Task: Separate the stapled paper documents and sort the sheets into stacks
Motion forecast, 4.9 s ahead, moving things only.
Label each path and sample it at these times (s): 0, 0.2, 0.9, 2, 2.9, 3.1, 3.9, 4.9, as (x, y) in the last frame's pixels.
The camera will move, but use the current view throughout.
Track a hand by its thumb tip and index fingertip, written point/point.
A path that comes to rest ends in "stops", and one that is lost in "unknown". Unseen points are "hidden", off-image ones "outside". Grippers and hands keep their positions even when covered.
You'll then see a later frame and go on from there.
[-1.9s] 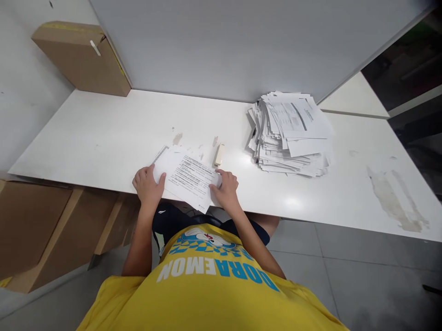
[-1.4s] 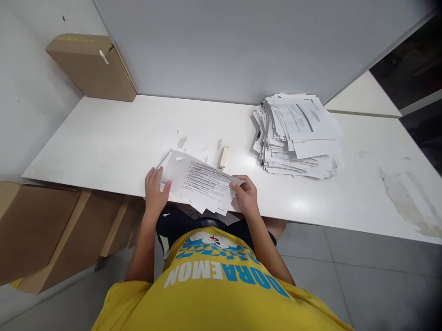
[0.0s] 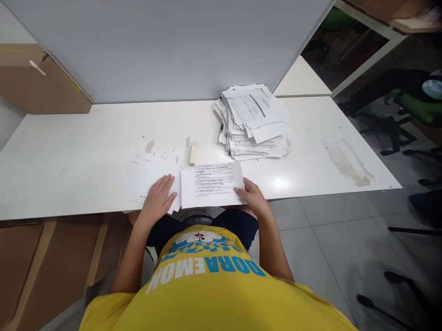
paper set with bold printed lines: (212, 185) (214, 182) (218, 181) (264, 128) (265, 105) stops
densely printed sheet with torn edge: hidden hidden hidden hidden hidden hidden (136, 186) (180, 183)
paper set with title and short text lines: (152, 177) (152, 177) (152, 177) (152, 177) (152, 177) (159, 187) hidden hidden
left hand: (176, 193)/(176, 179) (179, 186)/(179, 172) (181, 173)/(196, 162) (164, 195)/(164, 179) (169, 207)/(170, 189) (161, 214)/(170, 200) (109, 206)/(113, 182) (135, 193)/(141, 184)
right hand: (234, 188)/(232, 181) (235, 185)/(233, 178) (238, 185)/(239, 175) (278, 145)/(276, 138) (269, 138)/(280, 132) (269, 142)/(276, 135) (217, 179)/(210, 177) (212, 181)/(210, 177)

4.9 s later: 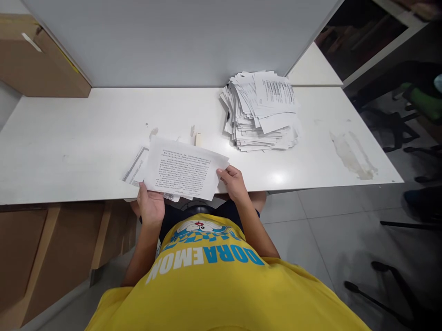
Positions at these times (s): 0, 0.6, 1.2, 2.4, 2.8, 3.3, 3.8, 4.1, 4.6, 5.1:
densely printed sheet with torn edge: (185, 171) (201, 182) (206, 177) (202, 179) (206, 174) (202, 163) (132, 179) (142, 179) (138, 177) (135, 174)
paper set with title and short text lines: hidden hidden hidden hidden (156, 174) (113, 166) outside (54, 178) (146, 180) (161, 176)
left hand: (140, 180)/(145, 171) (170, 179)/(174, 176) (176, 171)/(179, 173) (169, 173)/(169, 174) (157, 168)/(158, 169) (80, 175)/(91, 187) outside outside (117, 171)/(119, 176) (124, 181)/(131, 178)
right hand: (218, 169)/(214, 166) (229, 167)/(225, 162) (233, 164)/(229, 159) (230, 164)/(232, 161) (233, 163)/(239, 163) (237, 157)/(244, 158) (163, 165)/(169, 147) (161, 173)/(168, 153) (191, 158)/(182, 151) (196, 169)/(190, 167)

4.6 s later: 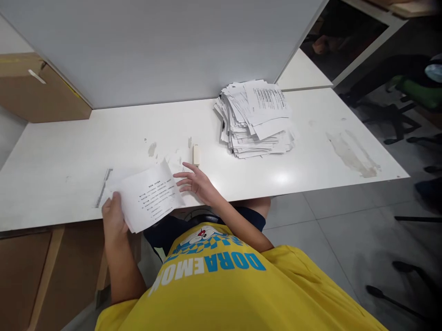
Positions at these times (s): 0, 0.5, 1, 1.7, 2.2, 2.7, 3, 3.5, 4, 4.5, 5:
densely printed sheet with torn edge: (140, 194) (137, 191) (137, 191) (137, 191) (137, 191) (137, 191) (137, 191) (137, 191) (137, 191) (146, 205) (171, 196)
paper set with title and short text lines: (148, 196) (161, 193) (215, 182) (219, 181) (222, 181) (223, 182) (224, 180) (240, 142) (257, 102) stops
left hand: (120, 190)/(122, 193) (126, 199)/(133, 195) (192, 189)/(191, 181) (190, 177)/(187, 165) (193, 170)/(200, 159) (192, 173)/(203, 162) (197, 170)/(204, 160) (201, 172)/(206, 164) (192, 192)/(195, 179) (155, 224)/(162, 216) (178, 214)/(181, 206)
right hand: (190, 171)/(182, 164) (196, 182)/(190, 180) (238, 180)/(236, 175) (246, 182)/(240, 178) (248, 181)/(243, 175) stops

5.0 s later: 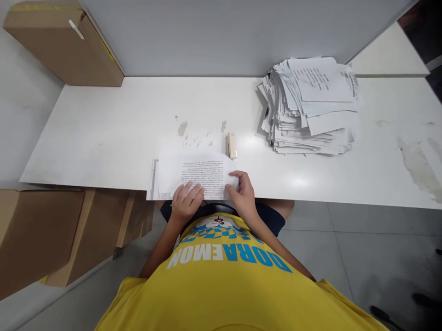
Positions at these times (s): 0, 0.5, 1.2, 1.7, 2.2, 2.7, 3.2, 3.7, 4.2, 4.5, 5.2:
densely printed sheet with torn edge: (200, 178) (209, 180) (218, 188) (209, 197) (206, 198) (205, 200) (207, 201) (206, 201) (209, 199) (211, 196) hidden
blank-backed white sheet: hidden (153, 155) (153, 155) (153, 155) (158, 155) (164, 162) (170, 171) (161, 164) (139, 142) (172, 168) (211, 185)
left hand: (200, 197)/(205, 189) (175, 188)/(172, 171) (154, 173)/(141, 157) (155, 173)/(145, 158) (156, 173)/(151, 159) (167, 182)/(161, 160) (169, 194)/(170, 175) (155, 185)/(157, 168) (124, 159)/(130, 154) (151, 178)/(152, 163) (196, 213)/(204, 199)
right hand: (228, 185)/(230, 176) (235, 187)/(235, 173) (247, 189)/(242, 180) (236, 192)/(230, 187) (233, 192)/(225, 188) (234, 192)/(227, 188) (233, 192)/(227, 188) (234, 192)/(227, 187) (235, 192)/(228, 187) (237, 190)/(229, 184) (237, 188)/(241, 168)

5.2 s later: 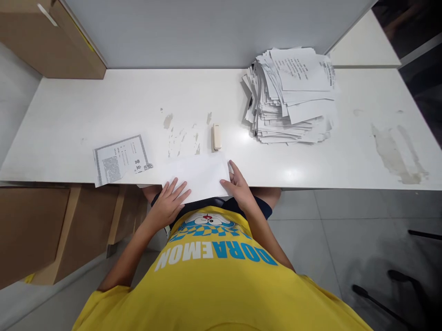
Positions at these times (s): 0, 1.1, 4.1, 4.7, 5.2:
blank-backed white sheet: (197, 177) (227, 176) (300, 84) stops
certificate copy with gray border: (122, 160) (122, 160) (122, 181) (221, 164) (230, 150)
left hand: (182, 206)/(190, 192) (203, 161)/(197, 145) (127, 192)/(131, 178) (199, 185)/(194, 164) (203, 154)/(196, 149)
right hand: (221, 179)/(226, 160) (259, 182)/(256, 165) unknown

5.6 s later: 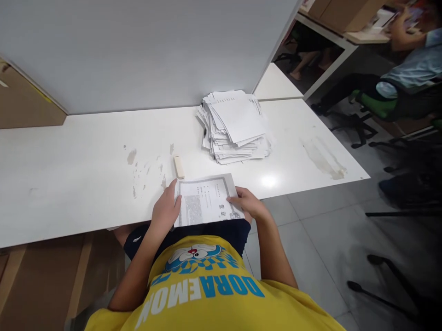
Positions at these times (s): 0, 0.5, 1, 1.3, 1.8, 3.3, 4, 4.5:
certificate copy with gray border: (207, 200) (210, 191) (213, 187) (223, 183) (244, 111) (203, 179) (207, 189) (202, 182)
left hand: (179, 195)/(174, 179) (182, 186)/(176, 169) (174, 188)/(184, 173) (174, 186)/(183, 170) (178, 185)/(181, 170) (156, 182)/(174, 174) (181, 185)/(179, 178) (173, 188)/(168, 181)
right hand: (228, 199)/(224, 194) (230, 186)/(225, 179) (233, 182)/(229, 178) (246, 181)/(243, 179) (258, 121)/(258, 119) (234, 193)/(225, 187) (233, 191)/(232, 179) (222, 186)/(220, 182)

